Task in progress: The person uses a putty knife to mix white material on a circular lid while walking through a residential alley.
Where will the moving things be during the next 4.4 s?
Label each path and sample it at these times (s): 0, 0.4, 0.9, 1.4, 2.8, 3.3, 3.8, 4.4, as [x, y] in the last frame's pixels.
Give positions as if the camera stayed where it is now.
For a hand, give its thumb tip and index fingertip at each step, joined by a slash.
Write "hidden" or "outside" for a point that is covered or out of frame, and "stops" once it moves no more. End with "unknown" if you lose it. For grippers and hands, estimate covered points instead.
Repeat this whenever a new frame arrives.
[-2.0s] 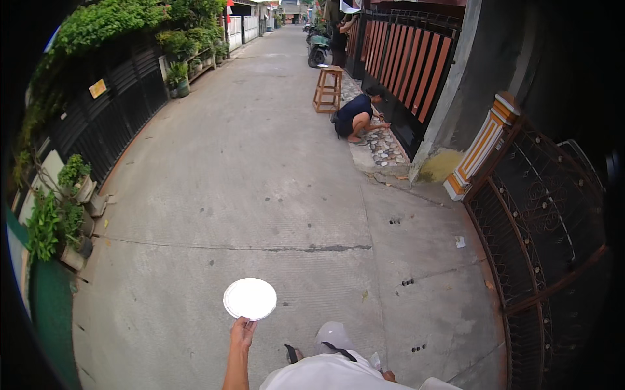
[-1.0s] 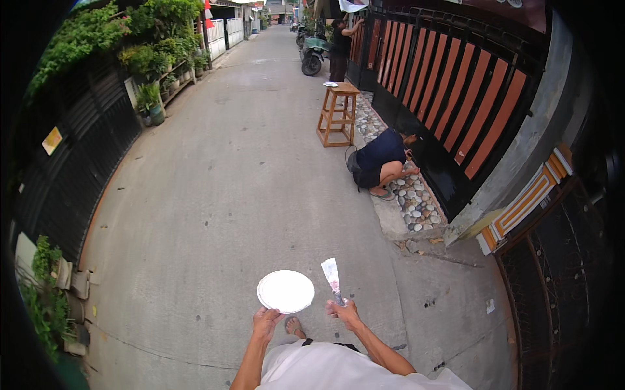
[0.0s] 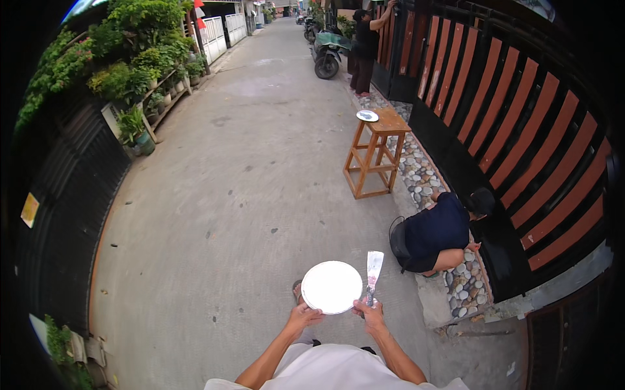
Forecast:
white plastic lid: [332, 287] [359, 212] [387, 159] [396, 137] [393, 131] [393, 131] hidden hidden
metal lid smeared with white putty: [367, 116] [367, 116] [367, 116] [367, 116] [370, 151] [358, 223] [366, 299] [448, 380]
putty knife: [373, 276] [394, 208] [413, 159] [415, 139] [375, 183] [332, 263] [334, 336] outside
left hand: [319, 310]/[319, 306] [319, 215]/[319, 218] [338, 153]/[338, 160] [356, 122]/[353, 129] [371, 147]/[374, 157] [381, 227]/[369, 239] [391, 306]/[375, 315] [466, 374]/[451, 385]
right hand: [355, 303]/[362, 302] [374, 224]/[380, 226] [395, 166]/[400, 168] [400, 142]/[404, 144] [361, 172]/[363, 177] [333, 239]/[335, 247] [338, 310]/[339, 314] outside

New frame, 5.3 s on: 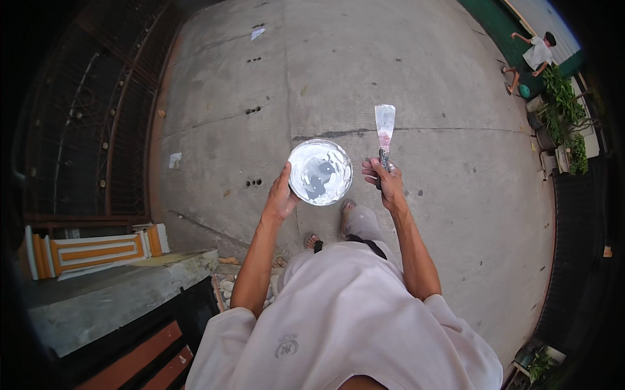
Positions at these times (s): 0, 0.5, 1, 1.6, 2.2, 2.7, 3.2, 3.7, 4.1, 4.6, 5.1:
metal lid smeared with white putty: [319, 173] [288, 77] [287, 28] outside outside outside outside outside outside outside outside
putty knife: [385, 137] [378, 95] [332, 27] outside outside outside outside outside outside outside outside
left hand: [287, 162]/[305, 161] [270, 77]/[278, 76] [276, 26]/[280, 28] outside outside outside outside outside outside outside outside
right hand: [373, 160]/[370, 160] [372, 111]/[374, 115] [333, 34]/[333, 40] [329, 0]/[329, 4] outside outside outside outside outside outside outside

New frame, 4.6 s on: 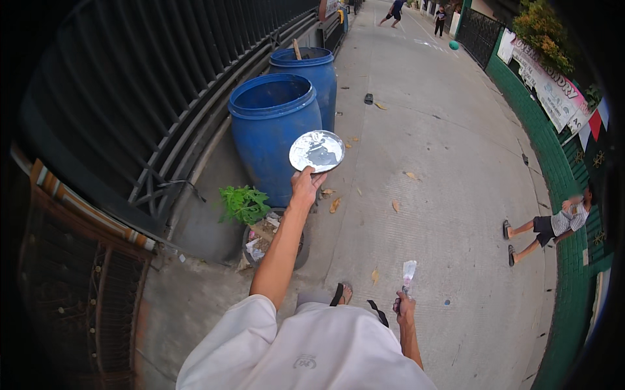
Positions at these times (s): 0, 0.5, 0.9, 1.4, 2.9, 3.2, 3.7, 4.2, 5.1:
metal lid smeared with white putty: [316, 151] [267, 82] [269, 85] [267, 91] [271, 92] [274, 92] [280, 91] [282, 91] [265, 94]
putty knife: [407, 279] [383, 177] [351, 128] [285, 88] [294, 80] [287, 76] [291, 85] [282, 88] [294, 88]
left hand: [313, 167]/[311, 162] [263, 92]/[260, 90] [266, 93]/[262, 92] [268, 96]/[266, 96] [269, 100]/[265, 100] [271, 101]/[269, 100] [276, 99]/[274, 97] [279, 99]/[277, 97] [263, 102]/[259, 101]
right hand: [398, 292]/[400, 296] [381, 190]/[382, 194] [356, 143]/[357, 147] [298, 91]/[298, 91] [302, 95]/[305, 97] [297, 92]/[299, 94] [299, 96]/[300, 92] [297, 95]/[296, 91] [308, 97]/[307, 94]

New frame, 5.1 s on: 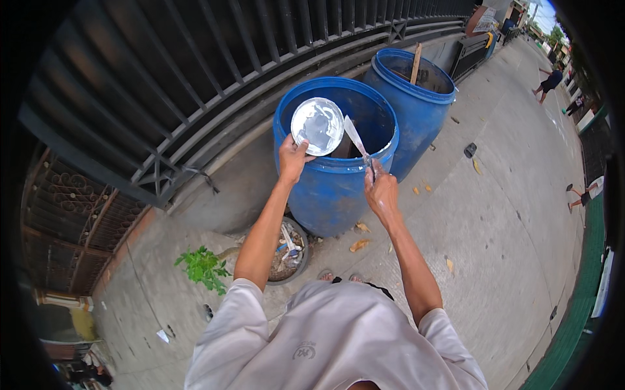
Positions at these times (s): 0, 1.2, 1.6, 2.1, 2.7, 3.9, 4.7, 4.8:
metal lid smeared with white putty: [317, 127] [257, 291] outside outside outside outside outside outside
putty knife: [359, 144] [340, 234] [289, 293] [313, 301] [177, 367] outside stops
left hand: [307, 139]/[306, 132] [274, 311]/[257, 305] outside outside outside outside outside outside
right hand: [368, 172]/[372, 164] [352, 255]/[354, 245] [310, 308]/[308, 302] [315, 308]/[316, 302] [184, 368]/[182, 363] outside outside outside

